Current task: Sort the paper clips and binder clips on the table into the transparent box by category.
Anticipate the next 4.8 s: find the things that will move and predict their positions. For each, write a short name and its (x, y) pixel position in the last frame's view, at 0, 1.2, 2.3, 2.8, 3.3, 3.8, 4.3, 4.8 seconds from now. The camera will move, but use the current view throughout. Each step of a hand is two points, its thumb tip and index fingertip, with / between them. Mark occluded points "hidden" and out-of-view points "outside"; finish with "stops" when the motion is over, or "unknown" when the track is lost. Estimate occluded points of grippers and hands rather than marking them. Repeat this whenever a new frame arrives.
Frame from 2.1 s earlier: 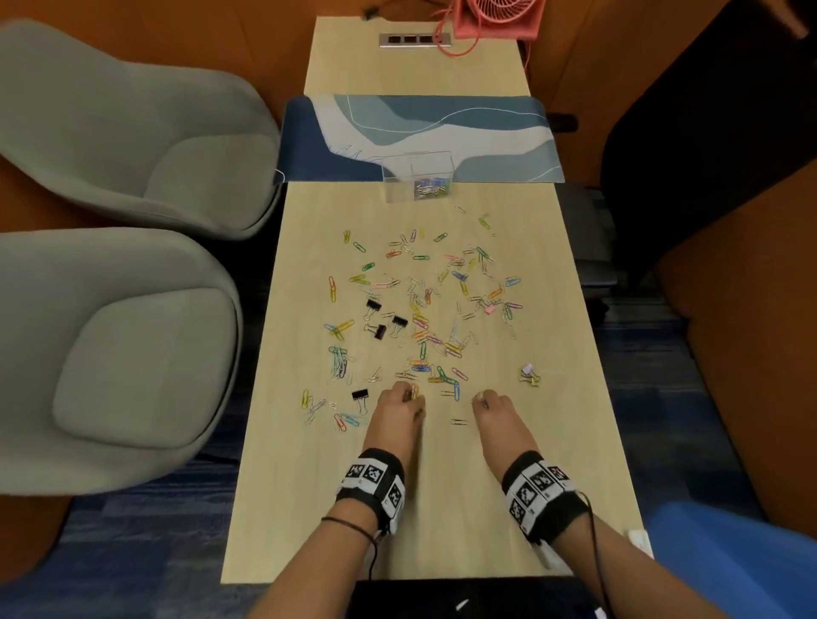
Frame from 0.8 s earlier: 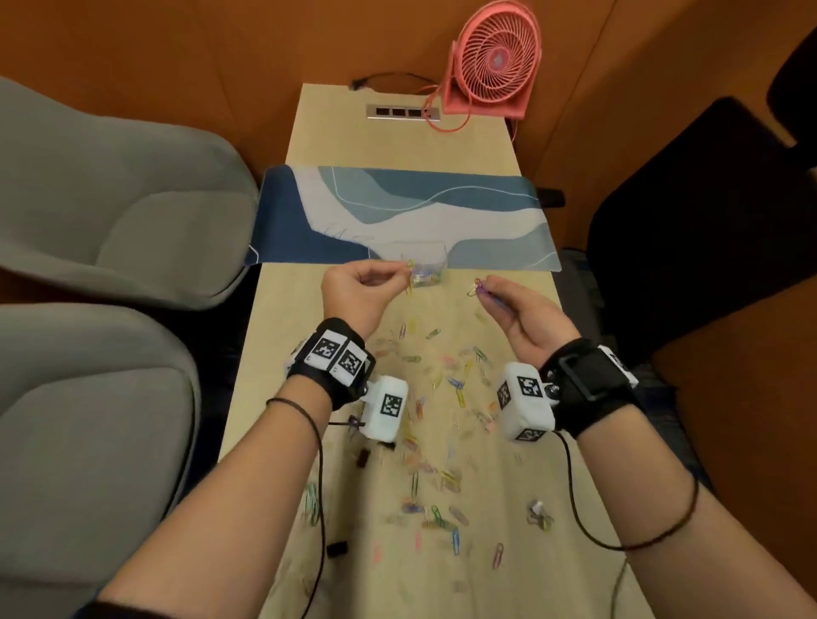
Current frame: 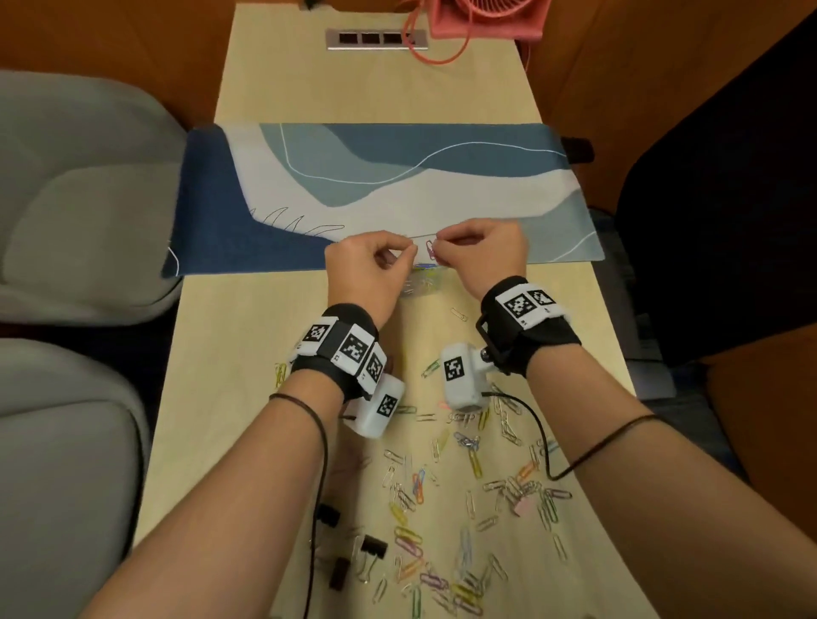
bunch of paper clips: hidden hidden outside outside outside (385, 385) (407, 251) hidden
bunch of paper clips: hidden outside outside outside outside (514, 410) (459, 239) (431, 243)
left hand: (414, 245)/(415, 248) outside outside outside outside (393, 393)/(383, 385) (414, 247)/(408, 249) (413, 256)/(402, 249)
right hand: (434, 246)/(438, 239) outside outside outside outside (527, 398)/(512, 371) (466, 240)/(467, 230) (434, 247)/(423, 236)

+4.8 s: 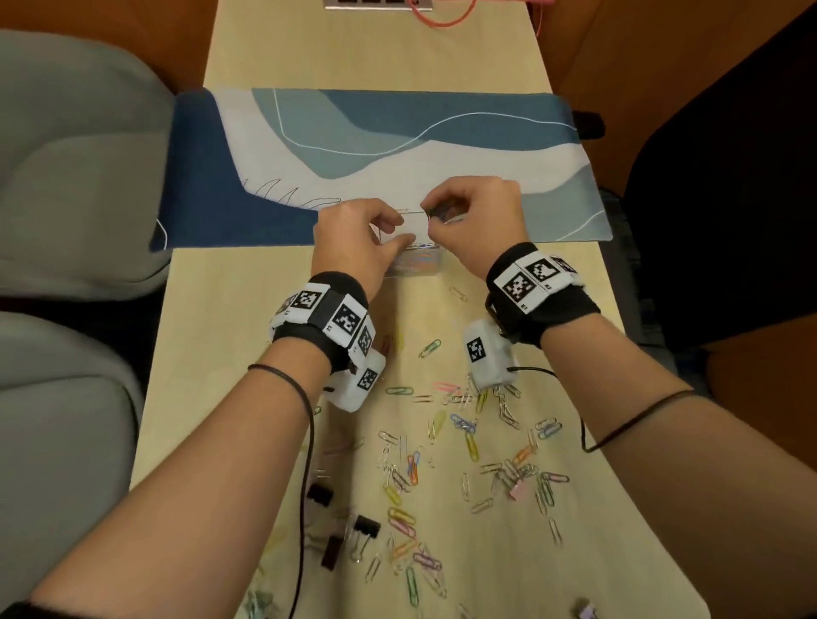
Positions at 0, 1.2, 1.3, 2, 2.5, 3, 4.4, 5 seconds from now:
bunch of paper clips: hidden hidden hidden outside outside outside (425, 232) (396, 243)
bunch of paper clips: hidden outside outside outside outside outside (464, 216) (423, 229)
left hand: (413, 231)/(401, 222) outside outside outside outside outside (415, 230)/(422, 221) (376, 244)/(399, 224)
right hand: (435, 221)/(423, 209) outside outside outside outside outside (468, 212)/(475, 204) (417, 227)/(413, 217)

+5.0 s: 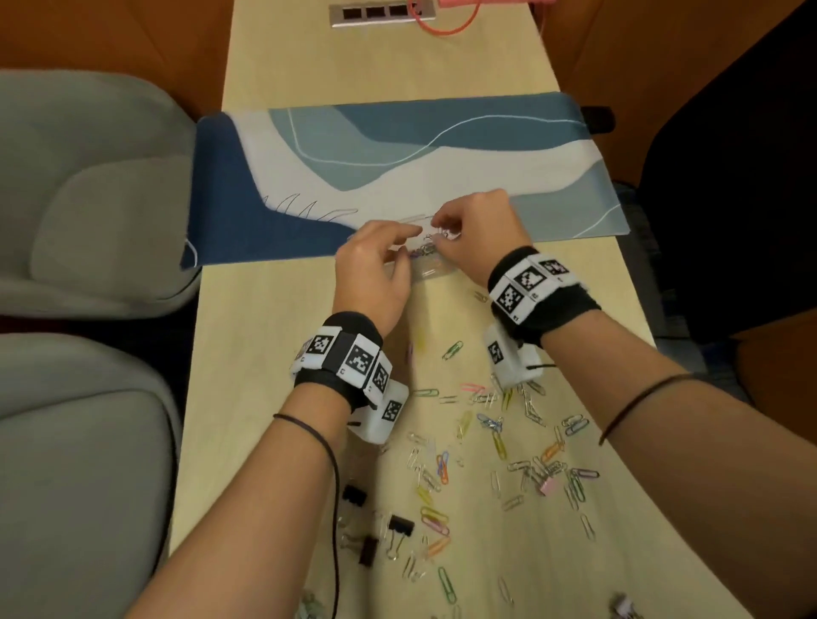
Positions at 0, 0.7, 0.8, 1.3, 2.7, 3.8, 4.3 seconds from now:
bunch of paper clips: hidden hidden hidden outside outside (392, 299) (436, 234)
bunch of paper clips: hidden hidden hidden hidden outside (507, 292) (450, 205)
left hand: (397, 251)/(418, 231) outside outside outside outside (396, 310)/(392, 297) (436, 231)/(437, 222)
right hand: (436, 232)/(431, 222) (460, 610)/(425, 588) outside outside/(473, 609) outside (513, 317)/(514, 301) (460, 211)/(451, 202)

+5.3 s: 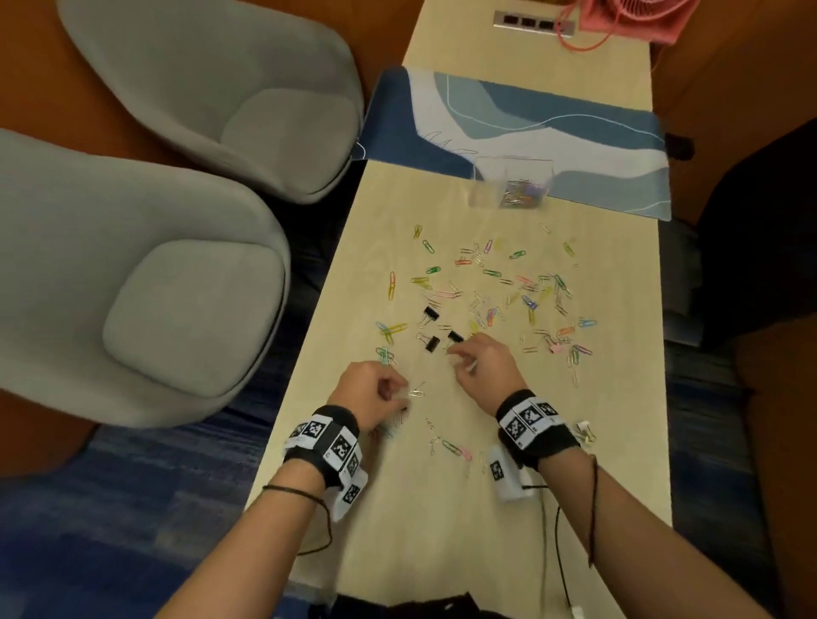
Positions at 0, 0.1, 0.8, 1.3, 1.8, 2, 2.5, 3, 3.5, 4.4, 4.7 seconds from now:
black binder clip: hidden (398, 405) (432, 365) (550, 382) (561, 413) stops
black binder clip: (433, 343) (433, 343) (508, 388) (567, 423) (549, 431) stops
black binder clip: (431, 313) (431, 313) (431, 313) (431, 313) (434, 316) (431, 319) (440, 331) (447, 337) (527, 394) (557, 431) (557, 431)
black binder clip: (456, 337) (456, 337) (456, 337) (456, 337) (456, 337) (456, 337) (455, 340) (455, 340) (552, 399) stops
pink binder clip: (555, 347) (555, 347) (555, 347) (555, 347) (546, 344) (542, 342) (532, 339) (541, 369) (606, 411) (588, 417) (588, 417)
bunch of paper clips: hidden hidden hidden hidden hidden hidden hidden hidden (371, 416) (388, 434) (394, 441)
left hand: (406, 403)/(407, 391) (413, 413)/(409, 394) (437, 377)/(441, 355) (548, 396)/(565, 374) (443, 326)/(448, 313) (434, 323)/(439, 313) (449, 332)/(456, 322) (458, 346)/(459, 340) (542, 413)/(547, 403) (387, 429)/(357, 387) (401, 451)/(394, 413)
right hand: (461, 367)/(448, 356) (452, 355)/(442, 334) (474, 350)/(476, 334) (568, 436)/(567, 410) (557, 362)/(553, 352) (563, 360)/(549, 358) (534, 346)/(530, 335) (537, 375)/(542, 368) (604, 415)/(611, 412) (493, 484)/(506, 449) (462, 461)/(466, 438)

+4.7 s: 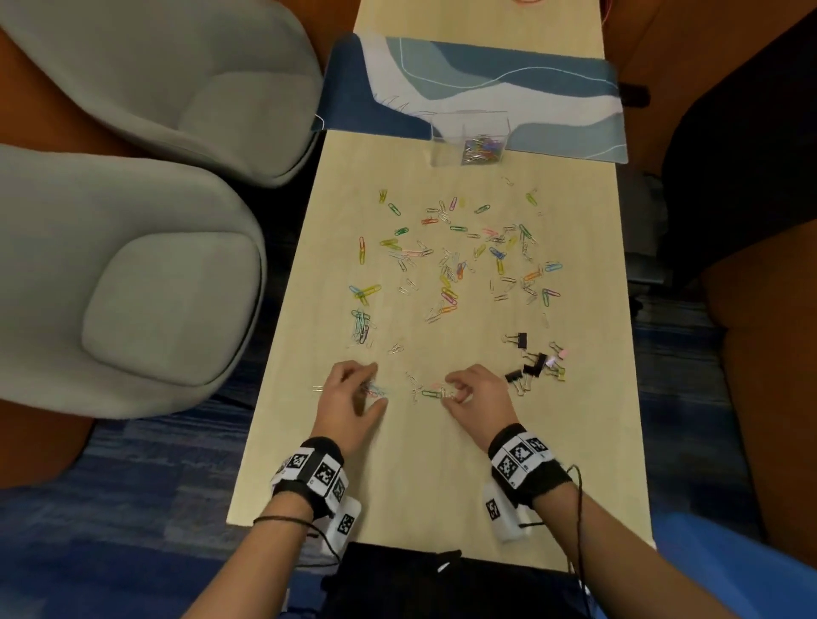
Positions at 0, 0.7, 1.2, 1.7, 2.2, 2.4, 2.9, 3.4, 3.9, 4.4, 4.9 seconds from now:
bunch of paper clips: (374, 391) (387, 378) (386, 362) (443, 260) (503, 88) (507, 84) hidden hidden hidden hidden hidden
bunch of paper clips: (442, 393) (412, 380) (451, 329) (494, 271) (544, 105) (547, 98) (505, 114) hidden hidden hidden hidden
left hand: (384, 403)/(375, 369) (393, 390)/(394, 377) (390, 373)/(389, 374) (434, 280)/(435, 272) (503, 112)/(496, 109) (498, 110)/(499, 105) (491, 127)/(492, 117) (447, 155)/(446, 153) (331, 353)/(325, 331) (351, 393)/(352, 375) (376, 373)/(353, 329)
right hand: (444, 406)/(446, 385) (416, 417)/(407, 383) (441, 379)/(429, 381) (495, 268)/(493, 263) (549, 97)/(552, 92) (554, 91)/(556, 87) (517, 103)/(515, 96) (493, 140)/(488, 136) (419, 406)/(428, 389) (442, 360)/(438, 351) (439, 378)/(452, 340)

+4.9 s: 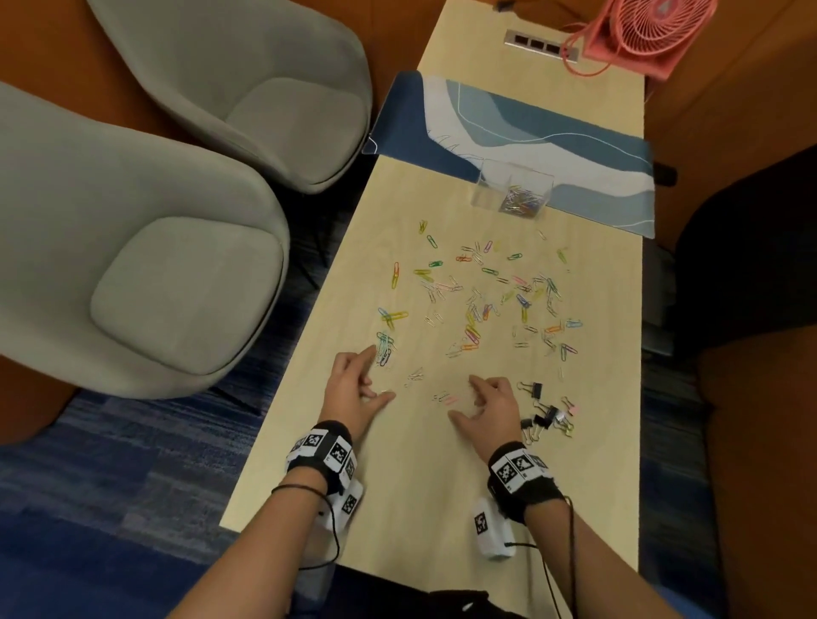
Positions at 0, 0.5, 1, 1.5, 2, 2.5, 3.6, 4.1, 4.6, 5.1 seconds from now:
bunch of paper clips: (384, 348) (389, 349) (384, 344) (421, 286) (526, 168) (529, 181) hidden hidden hidden hidden
bunch of paper clips: (444, 400) (414, 375) (446, 349) (478, 322) (566, 179) (559, 178) hidden hidden hidden hidden
bunch of yellow paper clips: (392, 318) (392, 318) (392, 318) hidden hidden hidden (395, 312) (380, 367) (394, 373) (407, 333)
bunch of paper clips: hidden hidden hidden hidden hidden hidden (466, 334) (435, 367) (431, 371) (458, 354)
left hand: (392, 398)/(377, 351) (387, 362)/(390, 343) (389, 351)/(395, 344) (427, 295)/(431, 285) (532, 174)/(536, 165) (535, 187)/(536, 176) (388, 316)/(398, 299) (380, 392)/(382, 364) (385, 374)/(389, 371) (406, 335)/(408, 337)
right hand: (453, 413)/(470, 378) (415, 393)/(414, 362) (435, 392)/(425, 396) (481, 327)/(483, 324) (577, 180)/(580, 179) (562, 182)/(570, 178) (472, 367)/(461, 345) (447, 413)/(434, 387) (447, 395)/(429, 370) (457, 358)/(457, 356)

